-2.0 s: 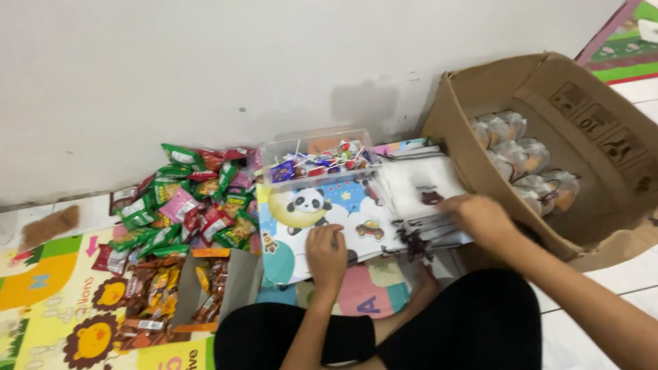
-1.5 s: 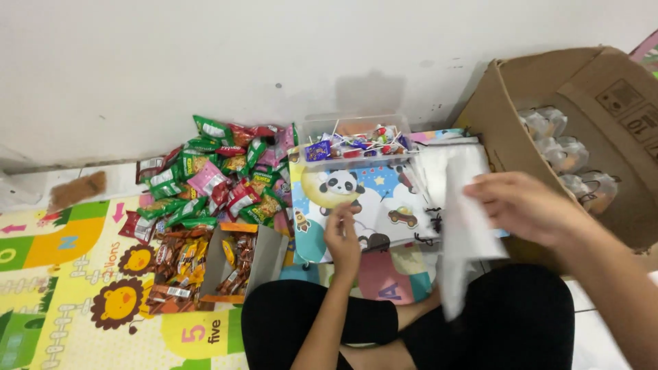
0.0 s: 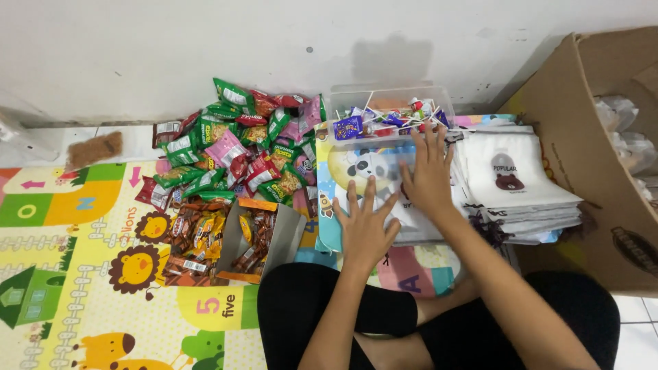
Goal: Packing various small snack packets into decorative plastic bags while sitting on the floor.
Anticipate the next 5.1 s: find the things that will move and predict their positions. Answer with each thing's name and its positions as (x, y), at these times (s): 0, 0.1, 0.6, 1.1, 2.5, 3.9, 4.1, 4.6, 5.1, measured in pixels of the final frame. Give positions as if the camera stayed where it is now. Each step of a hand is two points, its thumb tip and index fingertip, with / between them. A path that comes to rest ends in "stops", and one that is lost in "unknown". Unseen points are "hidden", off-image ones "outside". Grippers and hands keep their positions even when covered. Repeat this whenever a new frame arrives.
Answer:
green Garuda Rosta packet: (281, 185) (281, 185) (281, 185) (281, 185) (315, 207) (419, 284) (423, 281) (398, 247) (400, 250)
left hand: (397, 218)/(396, 195) (397, 220)/(395, 197) (389, 223)/(384, 198) (299, 183)/(300, 175) (338, 205)/(310, 185) (391, 261)/(395, 248) (381, 262)/(385, 252) (350, 263)/(354, 247) (353, 266)/(354, 249)
right hand: (401, 165)/(411, 135) (402, 177)/(409, 151) (388, 189)/(393, 168) (375, 192)/(391, 165) (399, 224)/(398, 199) (446, 251)/(441, 250) (459, 241)/(447, 242) (403, 265)/(403, 235) (396, 272)/(414, 226)

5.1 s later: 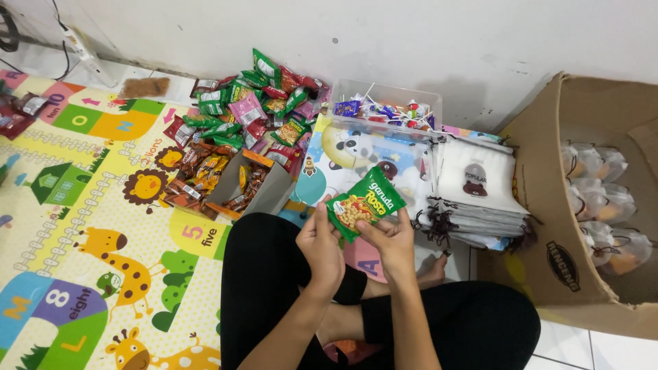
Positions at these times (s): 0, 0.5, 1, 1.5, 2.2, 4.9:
green Garuda Rosta packet: (364, 203) (365, 205) (354, 212) (326, 196) (312, 184) (318, 174)
left hand: (322, 205)/(328, 196) (327, 202)/(331, 189) (345, 201)/(338, 190) (320, 192)/(308, 183) (291, 194)/(294, 183) (277, 138)/(271, 129)
right hand: (358, 224)/(385, 195) (377, 215)/(383, 201) (368, 218)/(374, 203) (371, 219)/(375, 203) (303, 210)/(310, 185) (391, 202)/(362, 189)

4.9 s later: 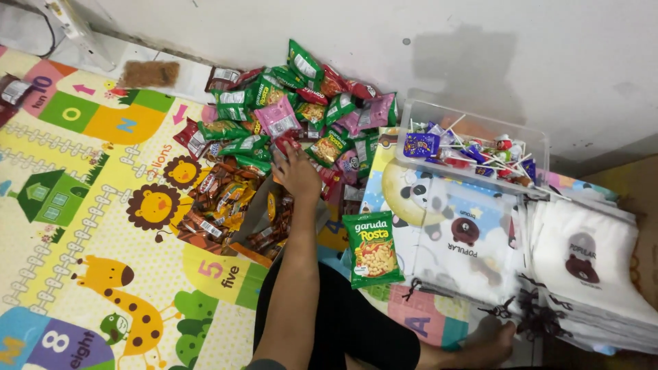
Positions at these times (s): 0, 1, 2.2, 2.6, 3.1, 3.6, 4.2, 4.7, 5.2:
red Hello Panda packet: (287, 143) (470, 326) (501, 336) (503, 328) (492, 293) (464, 298) (458, 294) (381, 185) (378, 192)
left hand: (305, 161)/(298, 149) (449, 320)/(461, 236) (481, 343)/(509, 273) (484, 324)/(499, 285) (456, 264)/(469, 269) (436, 258)/(457, 258) (455, 263)/(458, 253) (359, 195)/(356, 172) (360, 195)/(360, 187)
right hand: (496, 355)/(456, 337) (511, 340)/(520, 320) (534, 338)/(519, 316) (555, 344)/(556, 315) (450, 324)/(442, 320) (492, 329)/(471, 331) (496, 326)/(469, 333) (426, 318)/(423, 299) (358, 288)/(387, 256)

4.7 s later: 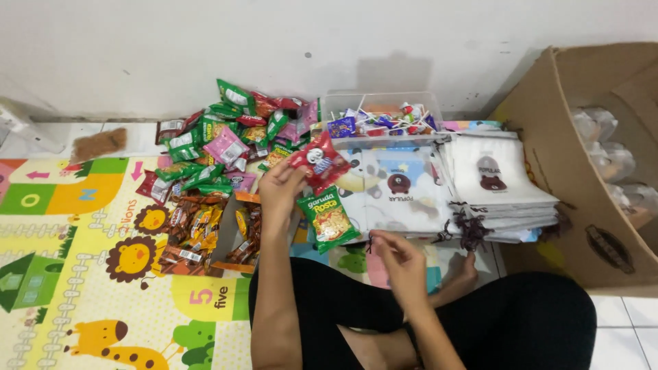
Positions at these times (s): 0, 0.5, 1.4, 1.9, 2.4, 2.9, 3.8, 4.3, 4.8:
green Garuda Rosta packet: (328, 218) (321, 217) (330, 201) stops
yellow-orange snack packet: (242, 221) (242, 221) (235, 209) (231, 202) (366, 213) (402, 232) (399, 238) (385, 169) (342, 153)
left hand: (303, 171)/(296, 157) (305, 175)/(305, 170) (250, 229)/(245, 227) (236, 205)/(232, 195) (346, 224)/(361, 222) (401, 218)/(400, 225) (405, 226)/(404, 191) (283, 158)/(288, 151) (292, 159)/(296, 154)
right hand: (378, 246)/(372, 233) (323, 243)/(336, 210) (381, 235)/(379, 223) (391, 231)/(389, 220) (410, 248)/(394, 233) (410, 254)/(406, 246) (412, 236)/(412, 210) (399, 178)/(412, 175) (361, 163)/(368, 159)

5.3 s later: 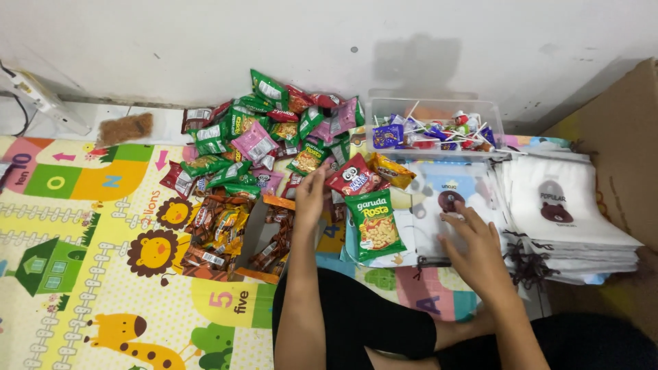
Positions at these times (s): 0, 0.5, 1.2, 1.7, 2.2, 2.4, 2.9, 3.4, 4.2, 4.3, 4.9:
green Garuda Rosta packet: (375, 224) (375, 224) (375, 224) (375, 224) (375, 224) (375, 224) (375, 224) (375, 224) (374, 258) (447, 289) (557, 257)
red and white lollipop: hidden hidden hidden hidden (463, 130) (490, 110) (392, 199) stops
left hand: (322, 169)/(329, 165) (316, 182)/(318, 176) (307, 207)/(311, 200) (329, 200)/(332, 197) (329, 203)/(332, 201) (328, 203)/(331, 200) (330, 205)/(335, 202) (316, 210)/(324, 207) (397, 267)/(355, 237) (458, 314)/(418, 245) (446, 261)/(445, 250)
right hand: (441, 236)/(440, 216) (445, 246)/(446, 223) (458, 257)/(452, 237) (492, 160)/(485, 150) (467, 140)/(463, 130) (487, 121)/(491, 107) (399, 203)/(402, 203) (458, 276)/(452, 261) (499, 297)/(508, 271) (503, 312)/(514, 271) (601, 280)/(602, 278)

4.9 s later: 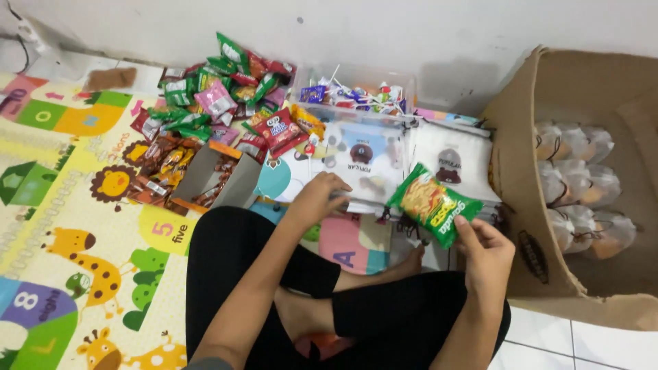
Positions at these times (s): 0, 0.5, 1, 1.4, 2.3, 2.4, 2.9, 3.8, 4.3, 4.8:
translucent drawstring bag with bear print: (362, 164) (365, 166) (387, 174) (402, 195) (397, 199) (399, 200) (393, 197) (375, 182) (373, 180) (368, 175)
green Garuda Rosta packet: (434, 205) (385, 217) (386, 184) (393, 186) (399, 173) (401, 173) (400, 176) (384, 170) stops
left hand: (346, 202)/(348, 193) (357, 187)/(358, 186) (403, 225)/(402, 219) (370, 213)/(342, 178) (363, 214)/(374, 209) (363, 214)/(373, 210) (367, 229)/(371, 222) (342, 205)/(339, 190) (335, 221)/(349, 193) (327, 215)/(337, 195)
right hand: (458, 222)/(462, 223) (410, 226)/(414, 223) (407, 223)/(408, 225) (407, 222)/(408, 220) (410, 224)/(413, 216) (409, 226)/(412, 217) (404, 223)/(409, 211) (383, 223)/(382, 223) (389, 224)/(383, 214) (384, 226)/(379, 195)

